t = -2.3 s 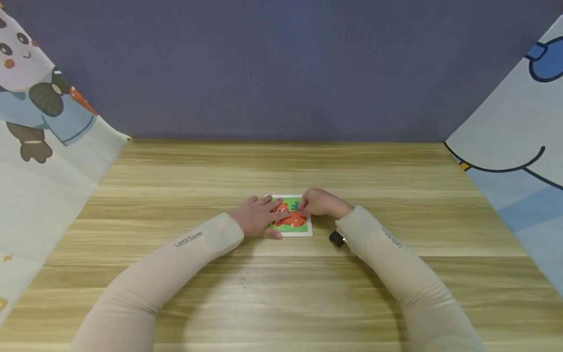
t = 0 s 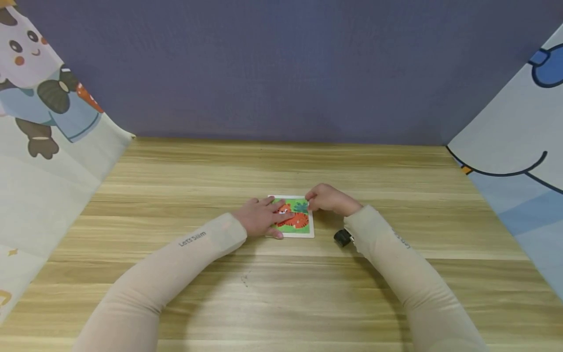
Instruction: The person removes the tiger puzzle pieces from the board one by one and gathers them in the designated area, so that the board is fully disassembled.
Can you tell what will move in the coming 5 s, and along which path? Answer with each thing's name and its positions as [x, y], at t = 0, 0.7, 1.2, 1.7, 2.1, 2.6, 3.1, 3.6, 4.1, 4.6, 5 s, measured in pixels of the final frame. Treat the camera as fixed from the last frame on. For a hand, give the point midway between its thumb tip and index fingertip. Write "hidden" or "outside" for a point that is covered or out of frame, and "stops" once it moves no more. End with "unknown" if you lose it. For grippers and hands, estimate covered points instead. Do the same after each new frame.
green puzzle piece with dark leaves: [301, 205] [300, 206] [299, 205] [303, 201] [313, 199] [322, 198] [335, 194] [352, 192] [360, 194] [364, 196] [365, 197]
right hand: [309, 207] [308, 198] [305, 202] [308, 199] [318, 197] [328, 195] [342, 191] [358, 189] [367, 188] [372, 191] [373, 193]

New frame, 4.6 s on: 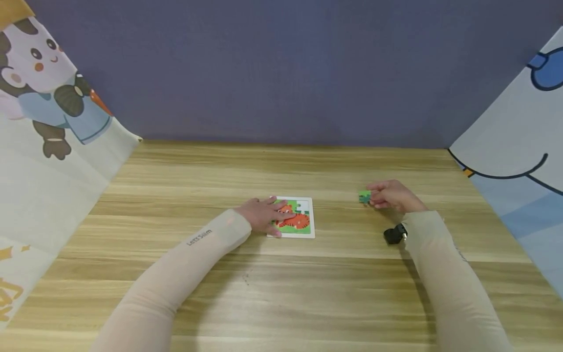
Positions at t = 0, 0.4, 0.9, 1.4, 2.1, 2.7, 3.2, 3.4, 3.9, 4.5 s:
right hand: [373, 192] [374, 195] [372, 193] [353, 194] [334, 202] [324, 210] [314, 213] [312, 215] stops

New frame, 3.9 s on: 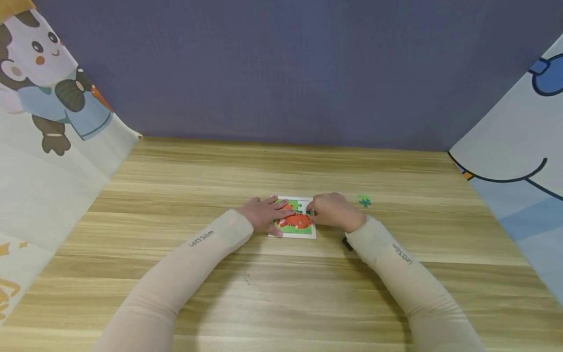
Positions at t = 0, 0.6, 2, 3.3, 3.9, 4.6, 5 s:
orange tiger-back puzzle piece: [304, 218] [304, 217] [304, 218] [310, 211] [322, 213] [341, 209] [352, 210]
right hand: [312, 217] [312, 217] [311, 217] [318, 210] [327, 207] [345, 202] [356, 203]

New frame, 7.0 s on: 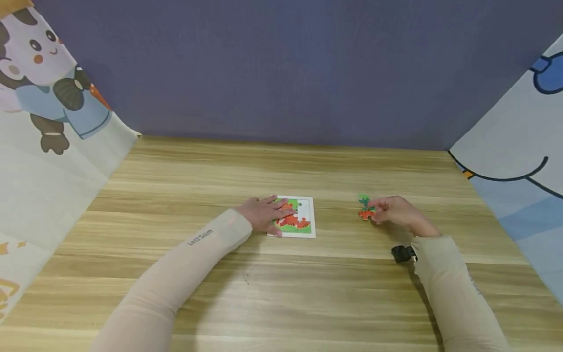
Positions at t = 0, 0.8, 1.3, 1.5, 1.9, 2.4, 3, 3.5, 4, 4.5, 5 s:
right hand: [374, 213] [375, 214] [375, 216] [374, 216] [374, 216] [367, 211] [350, 210] [334, 213] [324, 214] [310, 218] [306, 222]

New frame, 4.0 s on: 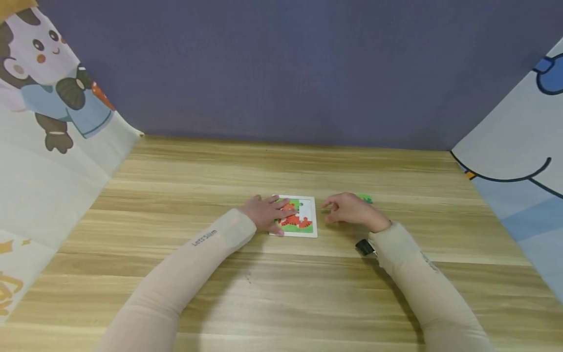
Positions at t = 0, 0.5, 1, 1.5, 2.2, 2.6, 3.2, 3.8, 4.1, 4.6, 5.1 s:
orange and green corner puzzle piece: [306, 227] [306, 227] [306, 227] [306, 227] [306, 227] [307, 227] [311, 227] [325, 227] [334, 227] [347, 228] [362, 232]
right hand: [326, 214] [311, 218] [307, 222] [309, 224] [312, 224] [312, 222] [315, 220] [326, 220] [337, 219] [350, 220] [366, 225]

